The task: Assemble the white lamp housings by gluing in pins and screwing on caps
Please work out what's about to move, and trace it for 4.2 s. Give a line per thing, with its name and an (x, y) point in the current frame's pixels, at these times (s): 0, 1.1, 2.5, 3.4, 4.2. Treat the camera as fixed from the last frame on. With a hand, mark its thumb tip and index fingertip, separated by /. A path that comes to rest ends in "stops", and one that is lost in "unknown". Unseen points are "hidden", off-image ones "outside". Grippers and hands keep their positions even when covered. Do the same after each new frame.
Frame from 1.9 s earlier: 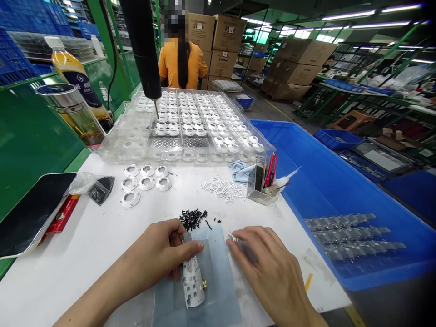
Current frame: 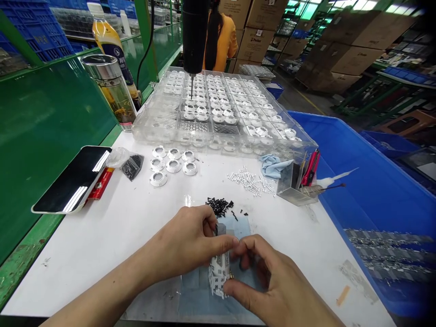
white lamp housing with gold fitting: (219, 271) (230, 239) (232, 234) (242, 250) (240, 249)
white ring cap: (190, 169) (193, 167) (282, 253) (257, 254) (262, 250)
left hand: (239, 237)/(216, 234) (247, 285)/(241, 246) (250, 250)/(251, 218) (263, 275)/(285, 253) (264, 271)/(263, 250)
right hand: (231, 278)/(236, 259) (192, 173)/(192, 172) (292, 269)/(287, 229) (266, 271)/(263, 228) (277, 258)/(269, 214)

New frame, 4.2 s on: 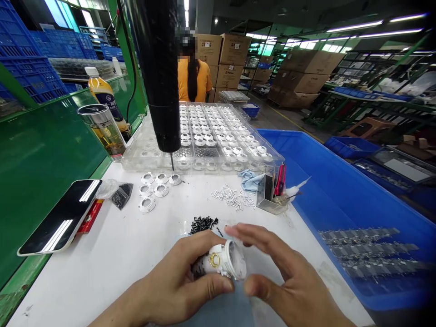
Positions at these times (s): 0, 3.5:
white lamp housing with gold fitting: (214, 261) (204, 293)
white ring cap: (236, 260) (211, 278)
left hand: (232, 278)/(232, 259) (221, 299)/(214, 251)

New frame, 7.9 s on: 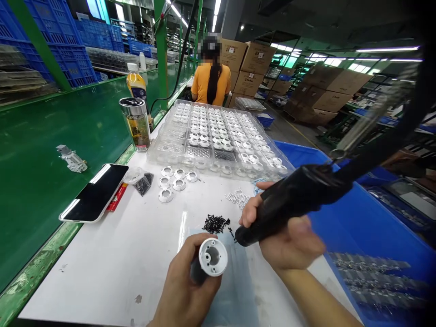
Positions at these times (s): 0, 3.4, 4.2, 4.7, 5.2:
white lamp housing with gold fitting: (206, 264) (207, 261) (211, 256) (211, 253) (210, 250)
white ring cap: (213, 257) (208, 251) (216, 246) (213, 240) (211, 234)
black electric screwdriver: (290, 202) (311, 187) (345, 201) (321, 211) (340, 152)
left hand: (220, 261)/(217, 241) (226, 253)/(218, 249) (232, 249)/(224, 249) unknown
right hand: (301, 213)/(260, 183) (332, 203)/(271, 174) (399, 227)/(287, 179) (362, 220)/(273, 179) (361, 142)/(297, 144)

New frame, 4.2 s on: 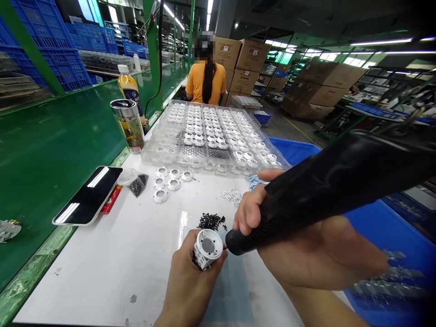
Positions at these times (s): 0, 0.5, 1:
white ring cap: (209, 243) (206, 238) (204, 232)
black electric screwdriver: (317, 193) (300, 203) (315, 145)
right hand: (360, 215)/(268, 173) (334, 211)/(257, 175) (330, 135)/(276, 139)

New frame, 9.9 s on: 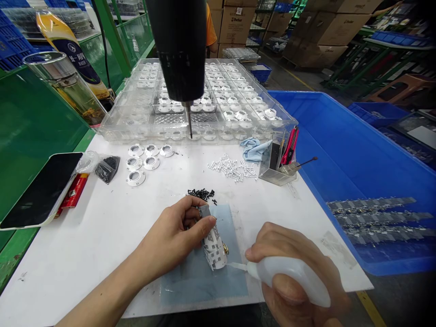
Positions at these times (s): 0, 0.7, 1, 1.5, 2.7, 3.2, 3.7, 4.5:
white glue squeeze bottle: (292, 276) (347, 222) (363, 207) (385, 187) (311, 168) stops
small white pin: hidden hidden hidden hidden hidden (245, 184) (249, 199) (244, 215)

